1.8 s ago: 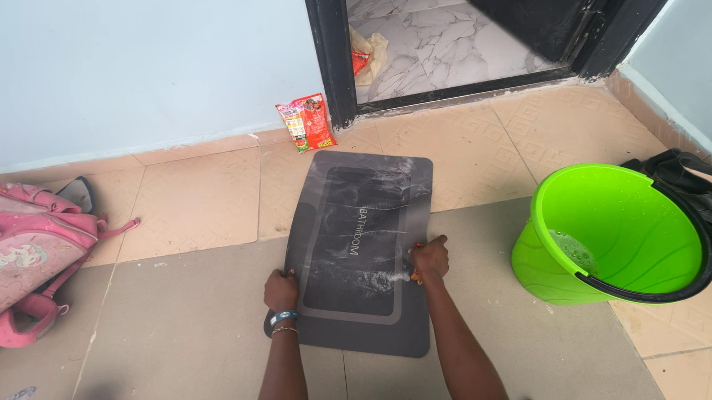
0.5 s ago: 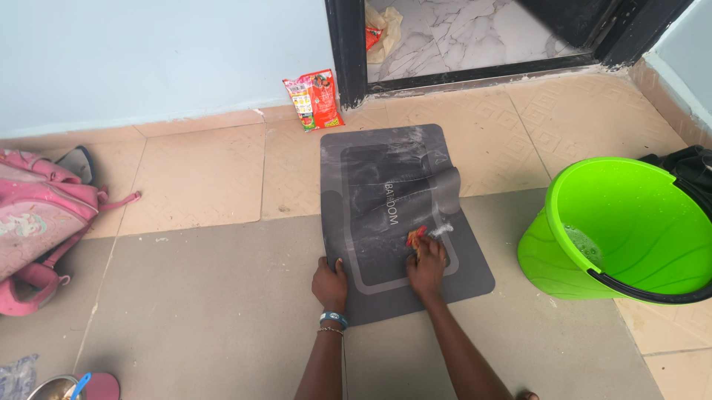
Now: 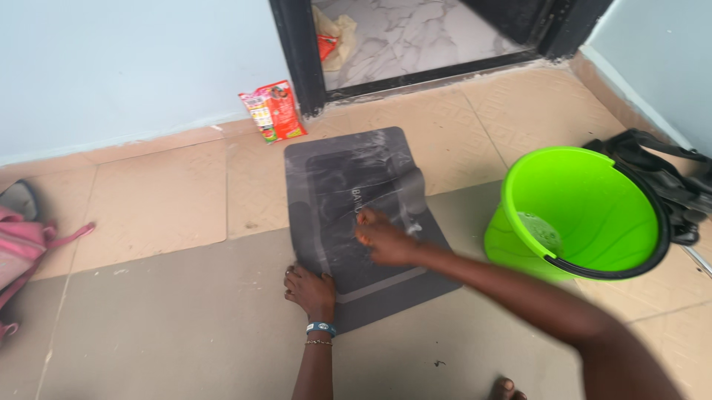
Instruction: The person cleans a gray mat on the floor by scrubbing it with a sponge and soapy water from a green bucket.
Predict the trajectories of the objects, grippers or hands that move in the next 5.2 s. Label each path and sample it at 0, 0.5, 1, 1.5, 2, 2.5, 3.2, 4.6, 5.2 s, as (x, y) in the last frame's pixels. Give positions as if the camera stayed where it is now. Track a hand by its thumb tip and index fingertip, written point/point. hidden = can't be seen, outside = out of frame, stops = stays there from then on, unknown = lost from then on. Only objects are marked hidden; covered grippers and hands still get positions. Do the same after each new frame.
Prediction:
orange-red net sponge: (362, 224) (552, 218) (533, 218) (375, 270) (371, 266) (362, 277) (380, 243) (351, 292) (337, 260)
left hand: (324, 276)/(299, 265) (425, 304)/(398, 264) (426, 304)/(398, 265) (384, 291)/(377, 273) (341, 276)/(332, 258) (346, 277)/(336, 266) (341, 278)/(333, 269) (329, 278)/(294, 275) (298, 276)/(295, 278)
right hand: (375, 249)/(368, 242) (550, 221)/(549, 225) (539, 220)/(520, 226) (360, 269)/(367, 275) (369, 267)/(378, 263) (364, 275)/(370, 267) (372, 249)/(376, 244) (352, 298)/(353, 289) (344, 267)/(341, 255)

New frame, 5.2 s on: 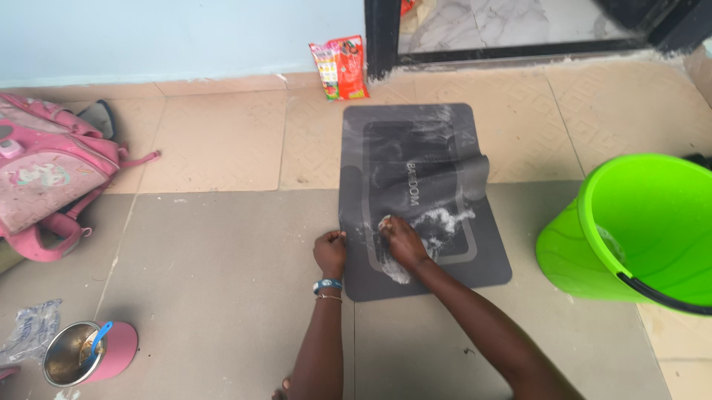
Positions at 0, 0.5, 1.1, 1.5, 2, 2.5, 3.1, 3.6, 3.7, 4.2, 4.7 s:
orange-red net sponge: (385, 224) (375, 211) (362, 234) (366, 217) (356, 230) (351, 224) (345, 238) (350, 221) (350, 235) (350, 226) (350, 227)
right hand: (390, 232)/(389, 220) (381, 223)/(373, 218) (372, 250)/(362, 236) (369, 230)/(363, 226) (360, 235)/(353, 229) (356, 229)/(348, 226) (355, 245)/(346, 243) (354, 227)/(347, 222) (356, 242)/(347, 240) (360, 237)/(350, 232) (355, 233)/(349, 229)

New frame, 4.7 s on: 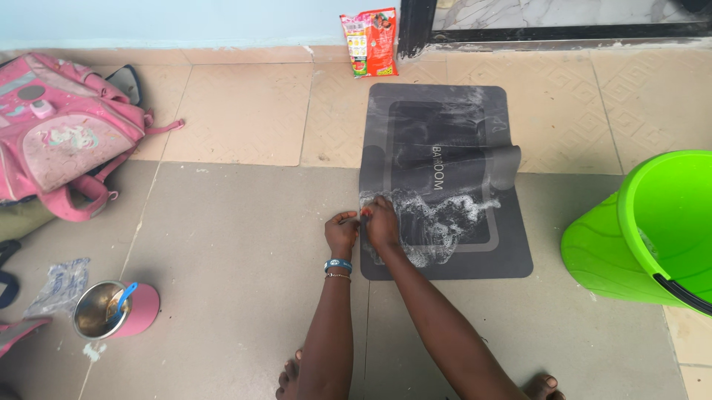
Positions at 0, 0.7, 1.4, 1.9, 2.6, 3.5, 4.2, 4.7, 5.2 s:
orange-red net sponge: (367, 210) (379, 242) (403, 197) (385, 228) (396, 201) (397, 268) (373, 273) (362, 273) (378, 288)
right hand: (372, 216)/(366, 211) (381, 247)/(374, 236) (406, 195)/(405, 195) (381, 235)/(384, 222) (394, 204)/(401, 206) (416, 277)/(403, 265) (382, 282)/(367, 275) (374, 281)/(362, 278) (390, 293)/(381, 293)

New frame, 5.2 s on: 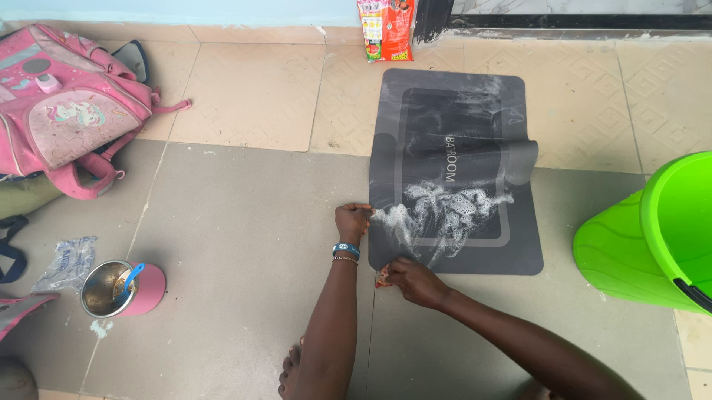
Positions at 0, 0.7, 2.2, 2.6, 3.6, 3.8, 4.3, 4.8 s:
orange-red net sponge: (384, 277) (384, 223) (371, 237) (421, 254) (416, 258) (411, 241) (424, 187) (410, 182)
left hand: (372, 209)/(369, 209) (371, 213)/(369, 213) (365, 199)/(361, 202) (365, 201)/(360, 204) (378, 205)/(366, 206) (377, 206)/(365, 206) (384, 219)/(380, 202) (387, 219)/(386, 199)
right hand: (396, 282)/(387, 282) (389, 231)/(387, 223) (387, 246)/(367, 241) (411, 236)/(406, 238) (418, 260)/(403, 251) (411, 255)/(404, 237) (431, 190)/(426, 182) (415, 194)/(406, 184)

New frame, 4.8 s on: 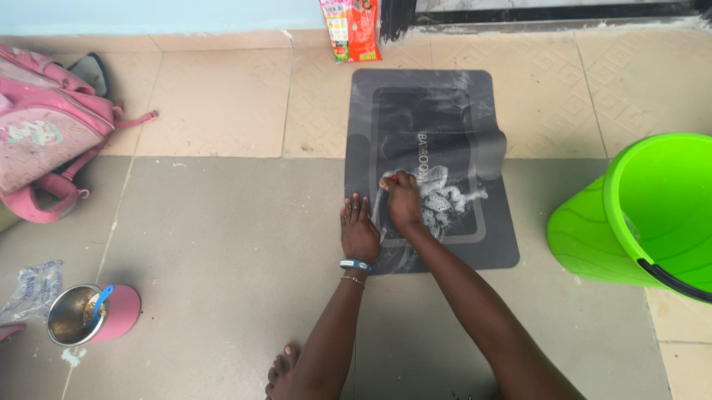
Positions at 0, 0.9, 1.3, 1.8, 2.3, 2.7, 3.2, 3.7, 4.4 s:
orange-red net sponge: (388, 181) (393, 195) (411, 215) (418, 206) (427, 198) (442, 176) (442, 173) (459, 162) (407, 198)
left hand: (368, 220)/(365, 200) (377, 218)/(360, 200) (382, 219)/(370, 199) (398, 221)/(387, 201) (400, 221)/(388, 200) (415, 224)/(395, 200) stops
right hand: (394, 192)/(384, 183) (403, 200)/(395, 190) (416, 221)/(406, 214) (427, 204)/(420, 201) (438, 197)/(428, 193) (450, 177)/(442, 169) (444, 175)/(444, 169) (464, 165)/(457, 160) (416, 208)/(406, 196)

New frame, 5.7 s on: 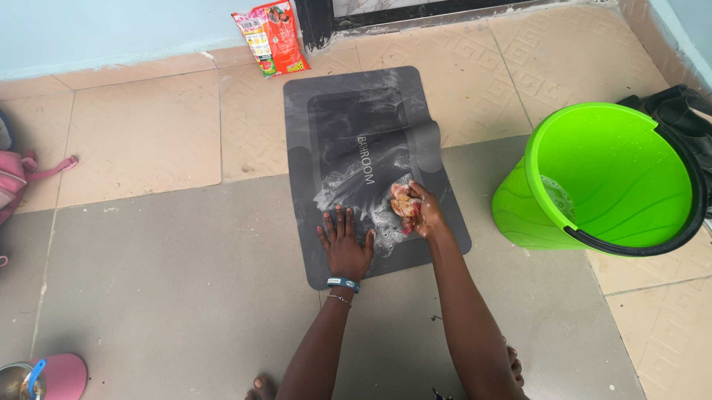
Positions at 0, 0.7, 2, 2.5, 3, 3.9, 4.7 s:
orange-red net sponge: (405, 207) (378, 191) (381, 195) (365, 196) (366, 187) (390, 207) (436, 217)
left hand: (371, 230)/(346, 208) (371, 230)/(346, 209) (358, 226)/(344, 207) (352, 230)/(344, 207) stops
right hand: (408, 183)/(397, 192) (371, 180)/(372, 192) (392, 208)/(390, 189) (378, 206)/(363, 185) (371, 200)/(364, 182) (386, 222)/(386, 206) (425, 228)/(430, 215)

